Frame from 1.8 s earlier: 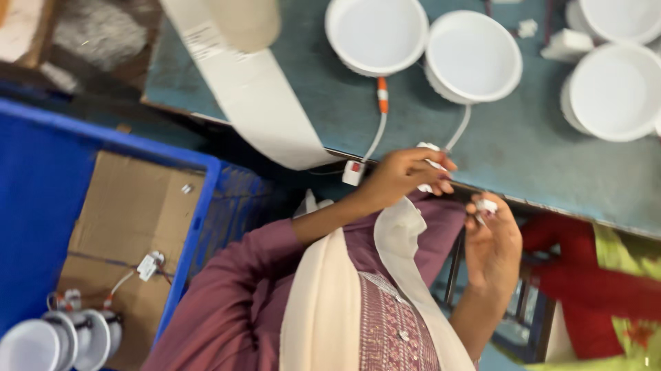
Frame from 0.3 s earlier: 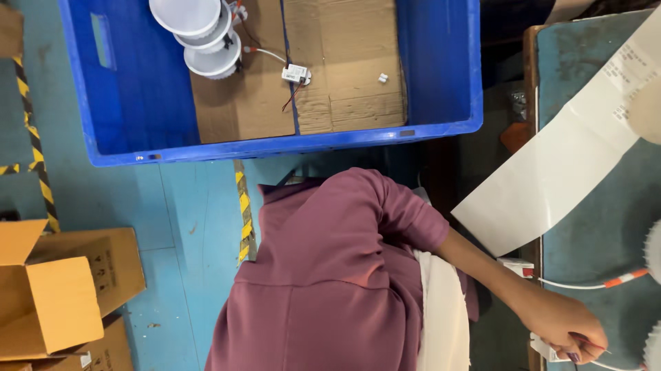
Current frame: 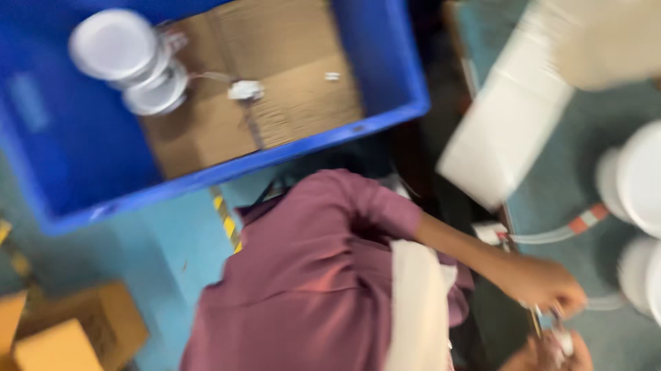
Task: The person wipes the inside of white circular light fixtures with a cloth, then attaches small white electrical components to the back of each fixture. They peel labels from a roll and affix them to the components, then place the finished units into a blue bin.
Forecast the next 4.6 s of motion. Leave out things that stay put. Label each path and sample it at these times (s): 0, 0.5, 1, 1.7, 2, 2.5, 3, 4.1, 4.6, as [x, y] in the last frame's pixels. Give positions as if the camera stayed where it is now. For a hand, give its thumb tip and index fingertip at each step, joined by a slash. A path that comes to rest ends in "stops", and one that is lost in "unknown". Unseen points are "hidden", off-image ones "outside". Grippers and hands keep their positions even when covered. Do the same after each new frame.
white LED driver with printed label: [539, 309] [574, 272] [569, 278] [557, 276] [560, 281] [568, 278] [568, 277] [546, 276] [546, 276]
white LED driver with orange plug: [491, 233] [491, 233] [491, 233] [491, 233] [491, 233] [491, 233] [491, 233] [496, 214] [486, 218]
small white wire connector: [561, 340] outside outside outside outside outside outside [635, 357] hidden
small white wire connector: hidden [587, 343] [579, 351] [582, 354] [585, 359] [585, 359] [579, 357] [549, 344] [519, 317]
left hand: [556, 315]/[554, 311] [588, 295]/[591, 292] [582, 310]/[585, 307] [573, 310]/[574, 310] [586, 305]/[588, 303] [581, 320]/[581, 320] [578, 319]/[575, 320] [490, 224]/[473, 205] [459, 246]/[472, 246]
right hand: [540, 314]/[554, 309] [584, 328]/[599, 321] [581, 333]/[587, 327] [580, 339]/[583, 329] [582, 341]/[583, 331] [576, 339]/[583, 331] [567, 337]/[577, 330] [549, 329]/[554, 320] [537, 318]/[529, 291]

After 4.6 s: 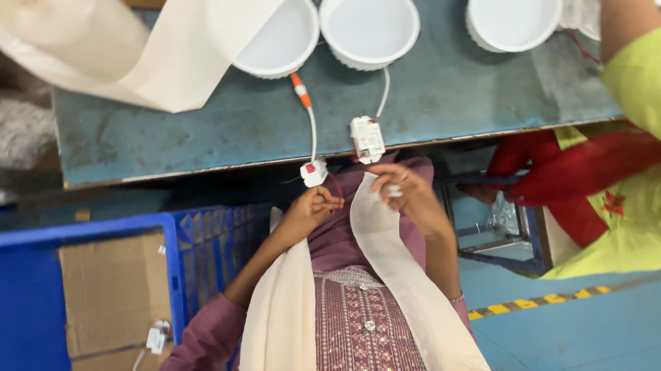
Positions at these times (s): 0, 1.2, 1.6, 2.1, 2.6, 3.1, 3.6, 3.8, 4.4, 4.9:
white LED driver with orange plug: [314, 172] [349, 172] [358, 186] [367, 189] hidden hidden hidden hidden [334, 177] [327, 175]
small white wire connector: [393, 192] hidden [419, 186] [412, 176] [429, 175] [400, 181] [400, 181] [401, 180] [396, 182] [394, 185]
left hand: [329, 211]/[332, 199] [389, 202]/[395, 190] [383, 192]/[387, 187] [376, 178]/[382, 170] [374, 181]/[378, 176] [383, 187]/[386, 182] [384, 187]/[387, 182] [384, 186]/[387, 182] [385, 189]/[386, 183] [374, 186]/[378, 187]
right hand: [394, 180]/[376, 171] [383, 208]/[385, 213] [398, 185]/[397, 186] [396, 171]/[395, 173] [427, 178]/[418, 165] [404, 189]/[395, 175] [403, 187]/[397, 172] [403, 187]/[397, 172] [394, 190]/[390, 178] [397, 188]/[387, 180]

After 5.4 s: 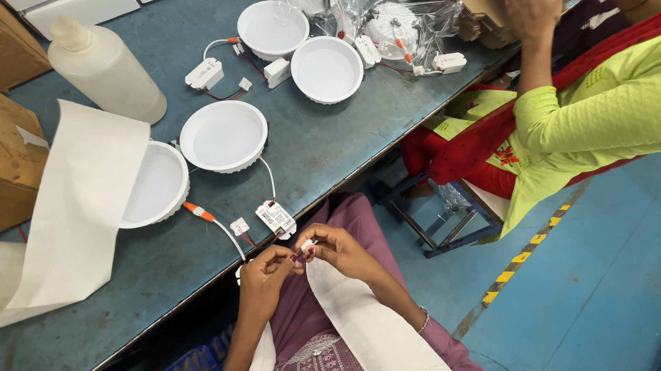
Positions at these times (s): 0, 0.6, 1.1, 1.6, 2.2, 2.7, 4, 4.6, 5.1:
small white wire connector: [307, 246] [301, 247] [301, 245] [297, 248] [277, 265] [260, 278] stops
long white label strip: [77, 222] [77, 222] [77, 222] [77, 222] [77, 222] [61, 242] [14, 335] stops
pale green cloth: hidden hidden hidden hidden hidden hidden [106, 128] [97, 58] outside
left hand: [292, 258]/[297, 257] [294, 256]/[297, 254] [292, 254]/[294, 253] [289, 256]/[290, 257] [246, 287]/[246, 282] [117, 231]/outside [68, 189]/[64, 189] [86, 202]/[79, 214] [86, 203]/[80, 215]
right hand: [307, 251]/[299, 248] [301, 251]/[293, 246] [300, 250]/[295, 246] [295, 253]/[292, 249] [294, 243]/[296, 250] [275, 239]/[277, 246] [108, 125]/[114, 122] outside outside

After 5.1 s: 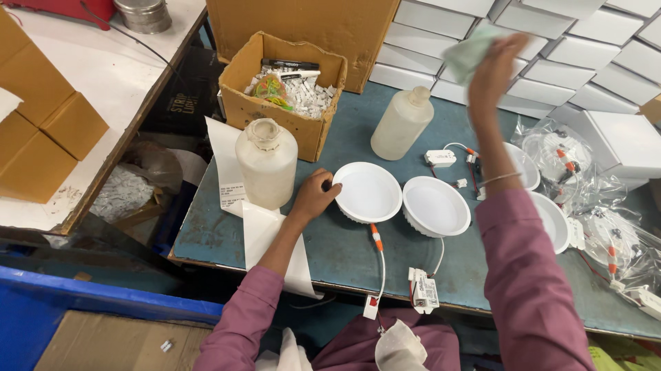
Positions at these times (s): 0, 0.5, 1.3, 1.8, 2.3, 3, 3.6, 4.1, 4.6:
white round light fixture: [367, 192] [367, 192] [367, 192] [362, 197] [357, 209] stops
pale green cloth: [470, 54] [420, 90] [440, 96] [483, 101] [423, 103] [455, 152] [362, 215] [355, 228] [387, 196]
slim translucent plastic bottle: [401, 124] [402, 125] [408, 121] [439, 86] [404, 133] [395, 131] stops
left hand: [339, 186]/[327, 189] [342, 186]/[330, 188] [341, 187]/[330, 189] [337, 180]/[339, 176] [342, 186]/[347, 178] [342, 195]/[353, 178] stops
right hand: [504, 41]/[496, 41] [419, 77]/[434, 74] [449, 84]/[451, 92] [460, 103]/[458, 117] [441, 86]/[442, 100] [468, 143]/[435, 132] [354, 231]/[356, 223] [361, 232]/[362, 236] [382, 221]/[388, 214]

